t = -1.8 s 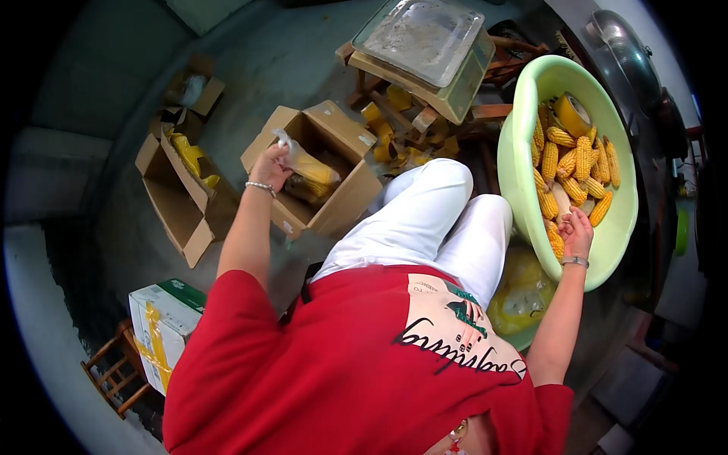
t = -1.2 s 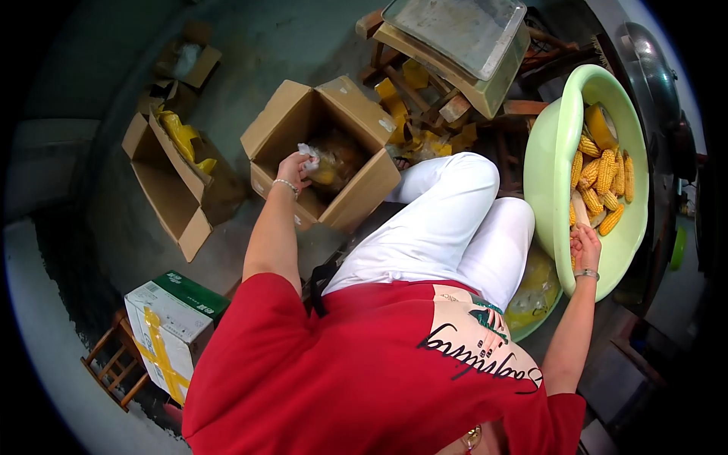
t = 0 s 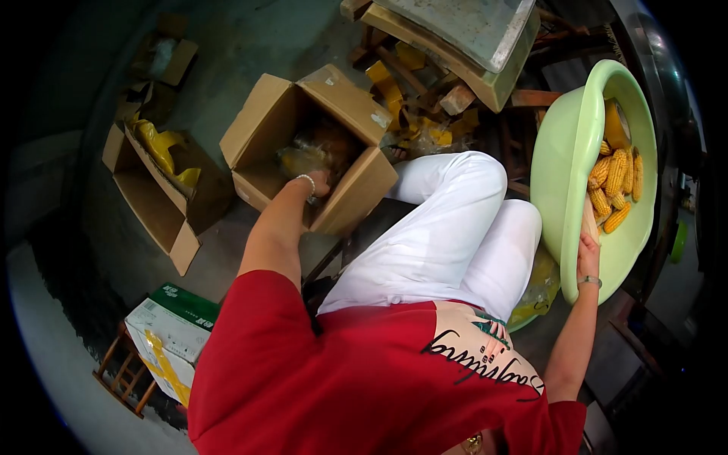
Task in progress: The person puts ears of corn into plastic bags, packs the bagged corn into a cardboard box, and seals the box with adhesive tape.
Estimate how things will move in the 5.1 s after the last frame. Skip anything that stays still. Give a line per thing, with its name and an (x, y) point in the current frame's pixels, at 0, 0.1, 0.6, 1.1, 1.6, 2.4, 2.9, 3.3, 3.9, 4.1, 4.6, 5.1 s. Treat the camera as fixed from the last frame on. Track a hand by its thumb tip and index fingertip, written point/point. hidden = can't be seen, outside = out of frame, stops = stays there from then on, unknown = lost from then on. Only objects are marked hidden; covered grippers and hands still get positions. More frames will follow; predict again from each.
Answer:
yellow plastic bag: (540, 284) (540, 284) (540, 284) (540, 284) (540, 284) (540, 284) (540, 284) (540, 284) (540, 284) (540, 284) (554, 322) (579, 355)
left hand: (323, 188)/(328, 173) (321, 189)/(323, 182) (321, 161)/(328, 148) (326, 187)/(323, 189) (325, 187)/(323, 186) (547, 197)/(555, 197) (603, 257)/(602, 249) stops
right hand: (578, 235)/(573, 232) (577, 236)/(572, 233) (574, 237)/(570, 232) (574, 236)/(569, 231) (573, 236)/(570, 233) (586, 237)/(581, 238) (616, 270)/(617, 267) (565, 321)/(567, 317) (510, 296)/(513, 292) (506, 299)/(508, 296) (559, 311)/(552, 310) (533, 303)/(535, 302)

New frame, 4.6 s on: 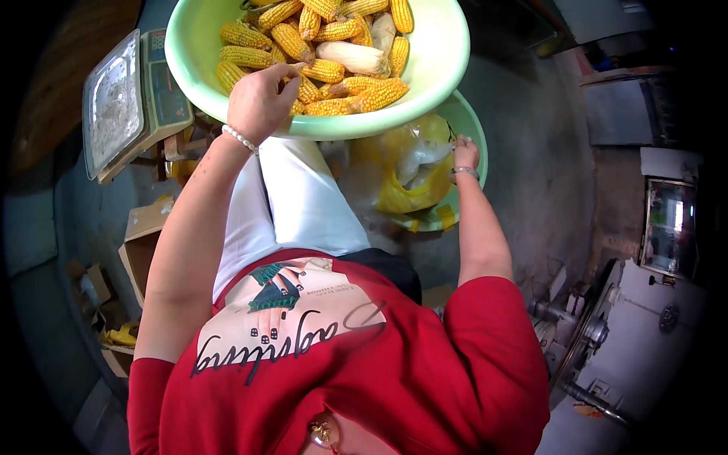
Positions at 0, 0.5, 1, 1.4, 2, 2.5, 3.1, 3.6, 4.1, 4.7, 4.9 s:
thin clear plastic bag: hidden (415, 177) (423, 180) (411, 191) (353, 180) (375, 173) (352, 133) (312, 74) (305, 66) (319, 68) (321, 66)
left hand: (297, 81)/(293, 76) (296, 84)/(293, 79) (305, 92)/(304, 85) (401, 179)/(403, 149) (348, 184)/(332, 181) (355, 178)/(349, 167) (338, 131)/(337, 126) (230, 77)/(227, 70) (356, 109)/(340, 88) (337, 107)/(333, 101) (332, 88)/(334, 90)
right hand: (460, 137)/(456, 145) (421, 164)/(426, 160) (419, 157)/(420, 164) (405, 172)/(407, 179) (408, 176)/(409, 175) (395, 164)/(393, 161) (361, 138)/(355, 116) (409, 78)/(399, 77) (364, 90)/(347, 78) (357, 90)/(352, 77) (339, 91)/(335, 69)

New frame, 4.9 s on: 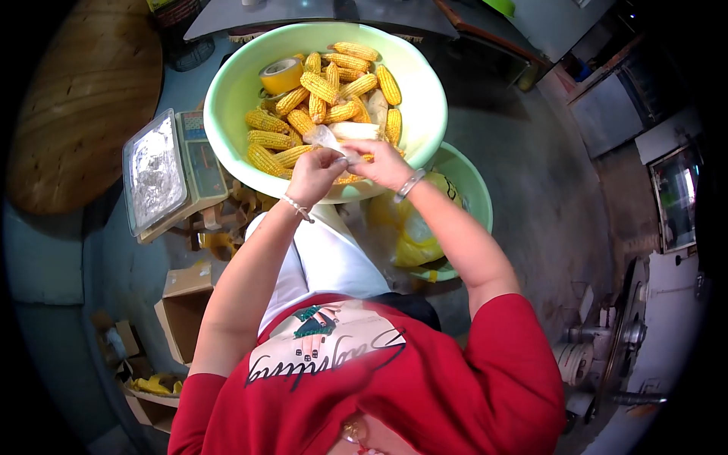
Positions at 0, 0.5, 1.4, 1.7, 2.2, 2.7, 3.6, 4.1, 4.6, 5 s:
thin clear plastic bag: (332, 146) (341, 161) (340, 148) (312, 136) (322, 132) (330, 161) (324, 156) (316, 157) (314, 154) (321, 154)
short yellow ear of corn: (292, 100) (292, 100) (292, 100) (292, 100) (292, 100) (292, 100) (292, 100) (292, 100) (293, 94) (314, 114)
ear of corn in pale husk: (356, 131) (356, 131) (356, 131) (356, 131) (356, 131) (352, 132) (393, 118) (404, 111) stops
left hand: (343, 162)/(344, 163) (320, 137)/(322, 146) (315, 158)/(311, 149) (274, 128)/(282, 126) (285, 139)/(282, 142) (300, 163)/(297, 163) (302, 162)/(294, 166) (300, 159)/(294, 164) stops
right hand: (348, 164)/(343, 147) (369, 133)/(365, 131) (355, 121)/(348, 118) (331, 132)/(332, 128) (360, 107)/(354, 95) (369, 126)/(368, 117) (409, 117)/(395, 106) (282, 117)/(275, 114) (286, 104)/(282, 99) (326, 124)/(319, 108)

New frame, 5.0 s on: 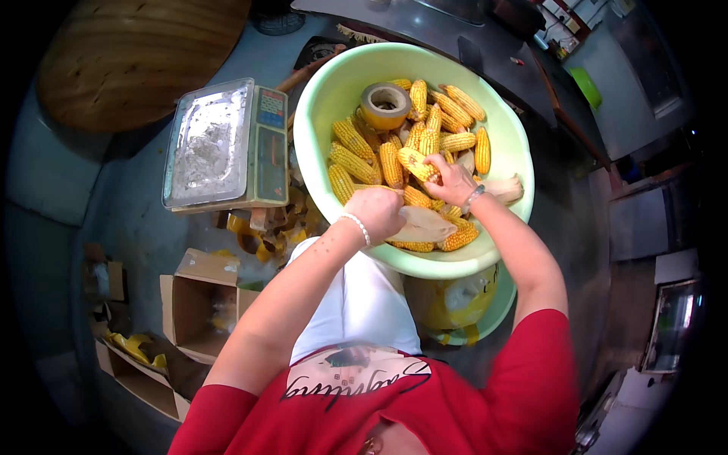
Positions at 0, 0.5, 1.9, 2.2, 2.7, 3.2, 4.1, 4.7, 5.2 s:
thin clear plastic bag: (424, 225) (419, 226) (402, 219) (401, 217) (413, 214) (418, 205) (421, 218) (436, 237) (423, 213)
short yellow ear of corn: (416, 164) (411, 174) (401, 210) (395, 211) (410, 214) (408, 213) (413, 223) (426, 242) (416, 227)
left hand: (403, 216)/(390, 215) (397, 218)/(388, 214) (386, 204)/(384, 201) (388, 205)/(387, 202) (397, 205)/(390, 197) (391, 200)/(387, 188) (397, 196)/(398, 195) (441, 248)/(441, 206) (430, 201)/(422, 197)
right hand: (429, 184)/(428, 164) (407, 190)/(423, 172) (406, 223)/(403, 202) (396, 222)/(395, 205) (445, 197)/(455, 180) (454, 196)/(450, 200) (455, 207)/(449, 206) (440, 218)/(436, 220) (467, 222)/(465, 211)

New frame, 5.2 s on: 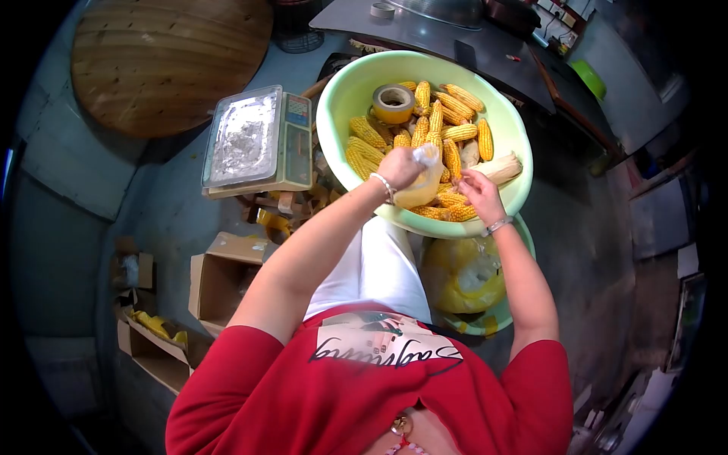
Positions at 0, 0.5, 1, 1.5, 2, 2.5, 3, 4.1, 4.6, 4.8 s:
thin clear plastic bag: (421, 177) (308, 95) (245, 113) (259, 133) (244, 134) (247, 126) (255, 125) (253, 134) stops
short yellow ear of corn: (417, 191) (322, 118) (252, 123) (246, 127) (238, 127) (242, 122) (253, 119) stops
left hand: (426, 165)/(420, 165) (299, 55)/(301, 57) (239, 89)/(238, 94) (271, 153)/(262, 145) (260, 160)/(259, 156) (250, 149)/(235, 137) (256, 147)/(244, 135) (300, 251)/(302, 248) (301, 248)/(304, 247) (287, 235)/(290, 232)
right hand: (461, 184)/(459, 176) (460, 193)/(457, 192) stops

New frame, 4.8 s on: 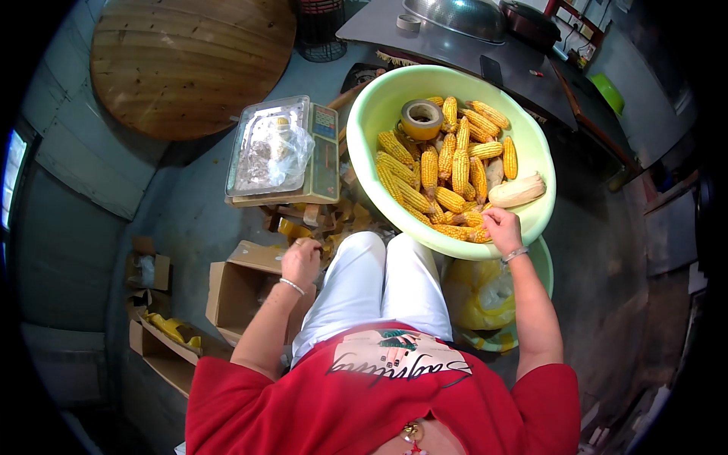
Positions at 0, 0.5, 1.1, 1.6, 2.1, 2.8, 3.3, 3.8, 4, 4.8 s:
thin clear plastic bag: (283, 146) (283, 146) (295, 135) (281, 130) (297, 99) (467, 206) (462, 196) (453, 204) (457, 205) (458, 211)
short yellow ear of corn: (281, 134) (281, 134) (281, 128) (289, 132) (299, 137) (465, 214) (460, 214) (450, 212) (453, 218) (453, 221)
left hand: (315, 251)/(317, 248) (285, 185)/(265, 161) (307, 156)/(300, 119) (287, 126)/(288, 118) (286, 60)/(286, 63) (473, 190)/(468, 183) (436, 183)/(432, 181) (440, 190)/(441, 189) (465, 193)/(463, 186) (452, 220)/(449, 204)
right hand: (484, 217)/(482, 216) (483, 218)/(481, 217) (482, 219)/(480, 217) (483, 218)/(482, 218) (483, 218)/(482, 218) (484, 222)/(501, 187) (487, 180)/(476, 179) (477, 175)/(474, 189) (467, 172)/(460, 183) (465, 192)/(461, 196)

